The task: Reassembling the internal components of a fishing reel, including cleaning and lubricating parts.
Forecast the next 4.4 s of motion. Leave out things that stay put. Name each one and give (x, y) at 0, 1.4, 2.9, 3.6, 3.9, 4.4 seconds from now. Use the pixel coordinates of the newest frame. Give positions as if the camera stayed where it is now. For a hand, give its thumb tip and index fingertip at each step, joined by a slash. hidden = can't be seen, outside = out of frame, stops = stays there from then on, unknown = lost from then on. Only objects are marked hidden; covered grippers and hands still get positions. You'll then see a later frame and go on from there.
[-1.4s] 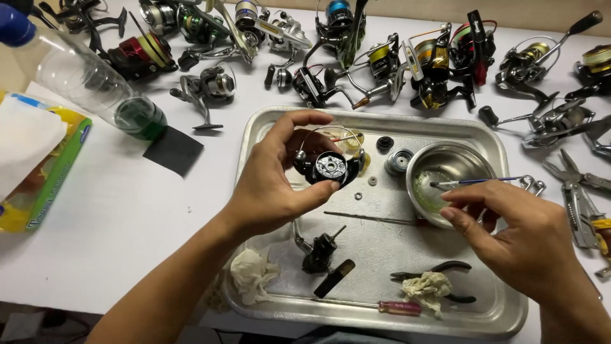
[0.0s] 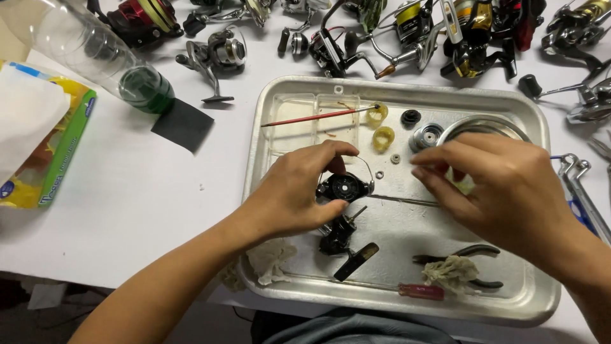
black reel rotor with wire bail: (344, 187) (372, 165) stops
black reel body with crank handle: (338, 236) (376, 232) (397, 213) (399, 208) (401, 215) (401, 222)
left hand: (341, 204)/(357, 156) (366, 266)/(359, 208) (393, 234)/(396, 204) (398, 231)/(398, 191) (391, 225)/(388, 205) (390, 229)/(384, 208)
right hand: (416, 171)/(416, 163) (427, 301)/(412, 286) (442, 284)/(421, 274) (427, 278)/(429, 269) (430, 231)/(422, 226) (418, 235)/(412, 234)

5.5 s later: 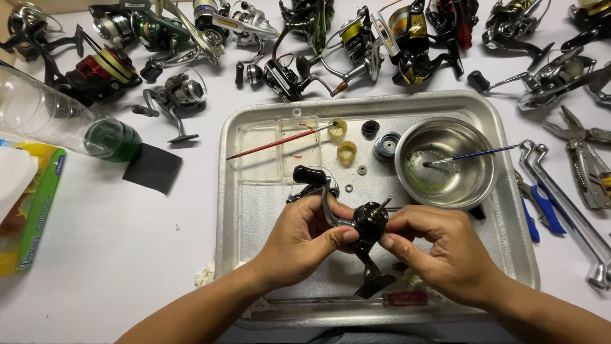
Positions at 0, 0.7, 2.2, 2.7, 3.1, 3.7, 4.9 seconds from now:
right hand: (382, 239)/(381, 239) (380, 240)/(379, 234) (382, 238)/(377, 225) (383, 235)/(377, 230) (382, 241)/(382, 227) (382, 233)/(379, 231) (384, 234)/(378, 238)

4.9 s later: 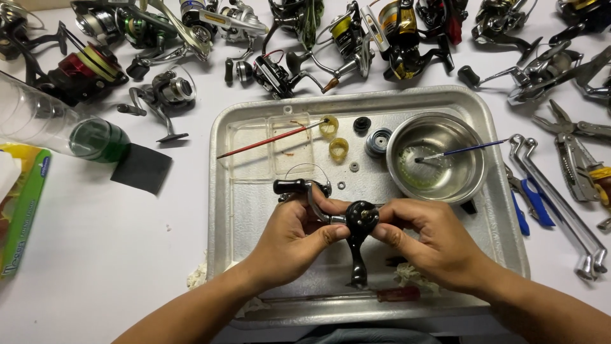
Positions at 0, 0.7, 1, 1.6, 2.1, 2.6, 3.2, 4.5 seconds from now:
left hand: (347, 229)/(349, 217) (345, 226)/(330, 216) (345, 227)/(326, 216) (348, 232)/(336, 222) (354, 239)/(339, 227) (348, 234)/(337, 220) (345, 232)/(328, 219) (346, 233)/(328, 219)
right hand: (374, 229)/(370, 233) (374, 228)/(376, 230) (376, 225)/(376, 228) (370, 244)/(374, 229) (373, 246)/(368, 237) (377, 231)/(378, 244) (372, 238)/(373, 239) (373, 233)/(372, 239)

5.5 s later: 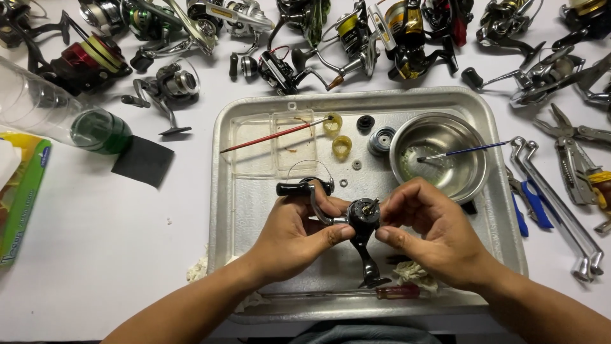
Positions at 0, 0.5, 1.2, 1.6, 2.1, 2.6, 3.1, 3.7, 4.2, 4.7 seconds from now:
right hand: (380, 235)/(388, 215) (382, 227)/(388, 217) (380, 237)/(393, 215) (380, 227)/(387, 213) (382, 226)/(388, 214) (382, 225)/(382, 212) (381, 228)/(384, 210) (376, 233)/(377, 209) (376, 240)/(387, 212) (376, 241)/(387, 214)

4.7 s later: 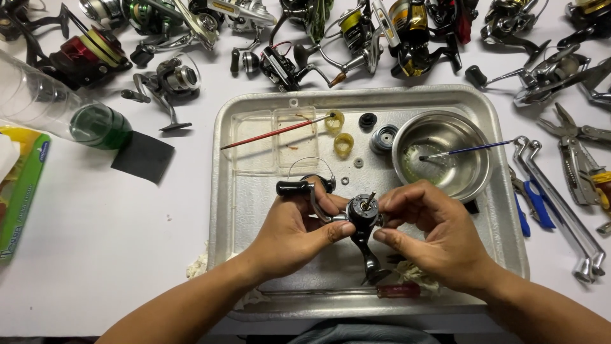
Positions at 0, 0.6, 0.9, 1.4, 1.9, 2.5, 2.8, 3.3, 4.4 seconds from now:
black reel body with crank handle: (362, 216) (361, 215) (362, 215) (362, 215) (358, 213) (351, 238) (350, 242) (348, 246) (361, 266)
small metal handle screw cap: (381, 220) (380, 220) (381, 220) (380, 220) (390, 213) (396, 231) (394, 233) (398, 234) (392, 262)
left hand: (350, 227)/(328, 215) (350, 227)/(328, 215) (350, 227)/(328, 215) (350, 227)/(328, 215) (348, 223)/(330, 210) (356, 248)/(340, 233) (358, 253)/(336, 242) (359, 257)/(337, 244) (389, 268)/(389, 259)
right hand: (378, 239)/(389, 213) (376, 243)/(387, 210) (376, 247)/(388, 204) (377, 237)/(388, 212) (382, 229)/(393, 209) (390, 254)/(402, 223) (391, 251)/(394, 222) (396, 252)/(390, 225) (388, 282)/(397, 189)

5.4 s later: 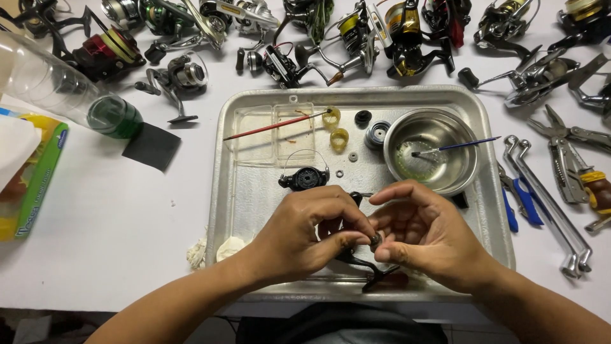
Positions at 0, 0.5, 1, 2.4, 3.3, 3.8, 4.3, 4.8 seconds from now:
small metal handle screw cap: (375, 241) (376, 238) (374, 228) (379, 234) (377, 231) (380, 234) (381, 235) (282, 182)
left hand: (373, 240)/(369, 235) (371, 237)/(368, 233) (360, 224)/(365, 228) (374, 235)/(372, 231) (373, 232)/(369, 230) (374, 234)/(368, 230) (372, 233)/(368, 229) (273, 188)/(272, 183)
right hand: (375, 259)/(373, 205) (382, 236)/(381, 220) (378, 237)/(368, 231) (385, 233)/(371, 246) (375, 248)/(379, 226) (378, 251)/(384, 224) (372, 255)/(393, 233) (399, 219)/(406, 205)

